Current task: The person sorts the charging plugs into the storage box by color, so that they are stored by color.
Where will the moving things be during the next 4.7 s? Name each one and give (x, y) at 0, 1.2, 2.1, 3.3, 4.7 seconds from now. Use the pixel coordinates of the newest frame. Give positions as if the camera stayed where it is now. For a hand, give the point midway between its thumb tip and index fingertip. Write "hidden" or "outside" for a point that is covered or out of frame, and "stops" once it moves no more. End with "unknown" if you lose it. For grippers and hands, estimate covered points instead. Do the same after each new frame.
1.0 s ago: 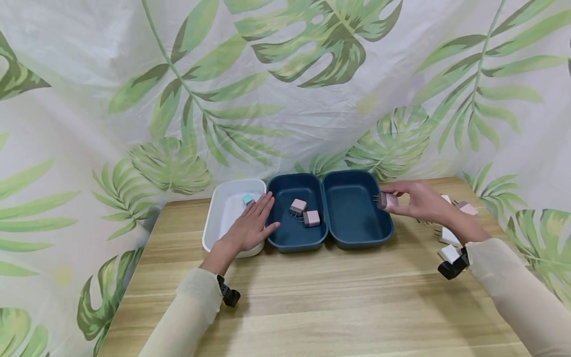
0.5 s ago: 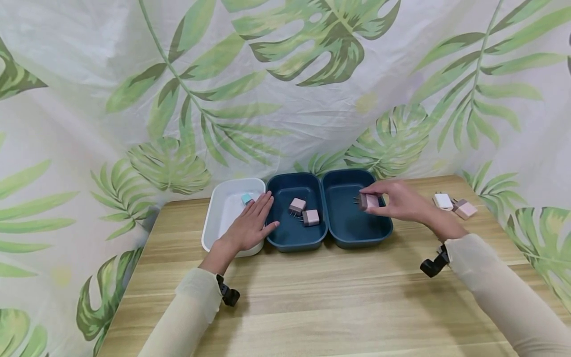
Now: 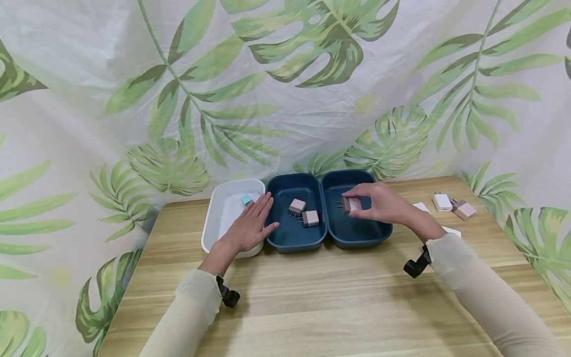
pink charging plug: (352, 204) (319, 217) (312, 221) (305, 234) (305, 234)
right hand: (336, 205) (303, 217) (295, 222) (304, 218) (358, 205)

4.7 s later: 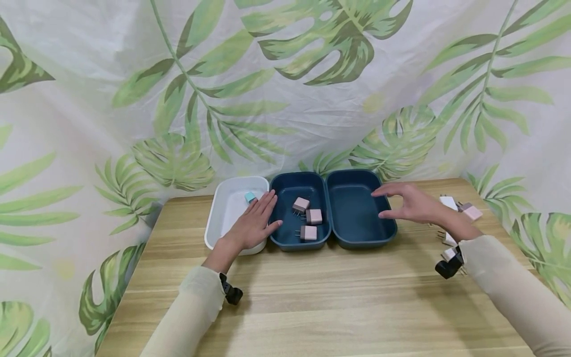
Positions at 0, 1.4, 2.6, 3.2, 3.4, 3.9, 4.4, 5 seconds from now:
right hand: (363, 206) (424, 204) (450, 211) (451, 214) stops

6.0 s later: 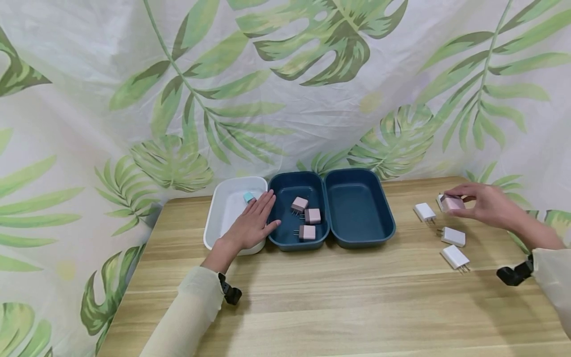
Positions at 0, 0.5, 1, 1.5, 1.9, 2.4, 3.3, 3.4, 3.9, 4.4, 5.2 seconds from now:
pink charging plug: (452, 203) (436, 203) (418, 203) (400, 204) (385, 206) (367, 207) (331, 208) (327, 208) (311, 210) (301, 215) (291, 223)
right hand: (435, 204) (419, 203) (401, 203) (382, 205) (368, 205) (350, 208) (315, 209) (311, 209) (296, 210) (284, 214) (279, 215)

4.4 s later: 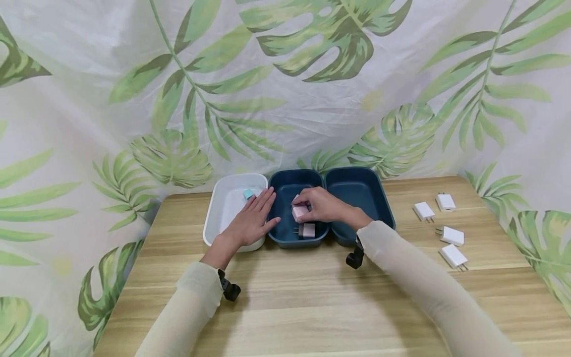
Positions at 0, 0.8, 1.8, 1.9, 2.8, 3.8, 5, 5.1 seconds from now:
pink charging plug: (301, 212) (291, 220) stops
left hand: (267, 205) (267, 205) (267, 206) (267, 205) (287, 204) (323, 210) (333, 208) unknown
right hand: (284, 211) (279, 212) (297, 212) (300, 212) (337, 207) (391, 205) (406, 212) (406, 212)

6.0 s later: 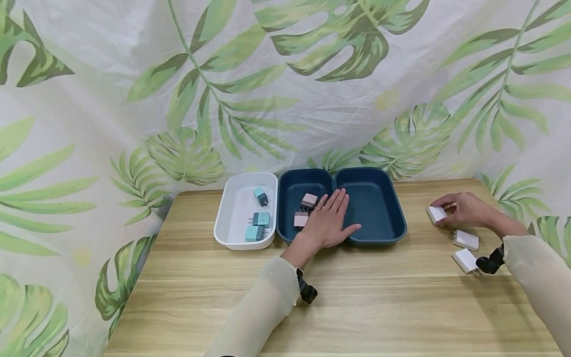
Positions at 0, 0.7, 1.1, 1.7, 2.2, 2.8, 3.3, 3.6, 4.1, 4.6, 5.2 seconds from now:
white charging plug: (437, 213) (433, 205) (424, 197) (408, 193) (390, 191) (372, 189) (363, 192) (362, 197) stops
right hand: (420, 215) (416, 206) (409, 199) (391, 194) (375, 193) (357, 191) (349, 193) (347, 196) (346, 196) (349, 191) (356, 190)

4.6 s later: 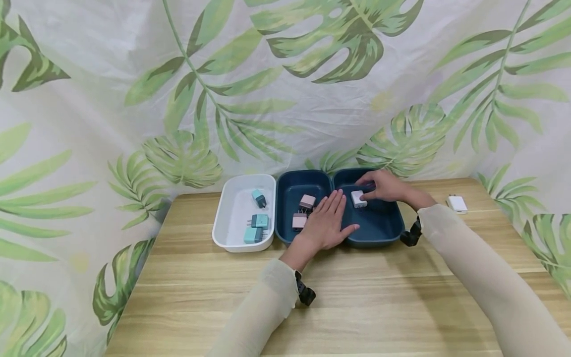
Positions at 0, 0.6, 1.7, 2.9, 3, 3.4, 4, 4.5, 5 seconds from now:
right hand: (347, 191) (354, 191) (390, 189) (430, 202) (431, 203) (434, 204) (437, 205) (436, 210) (436, 212)

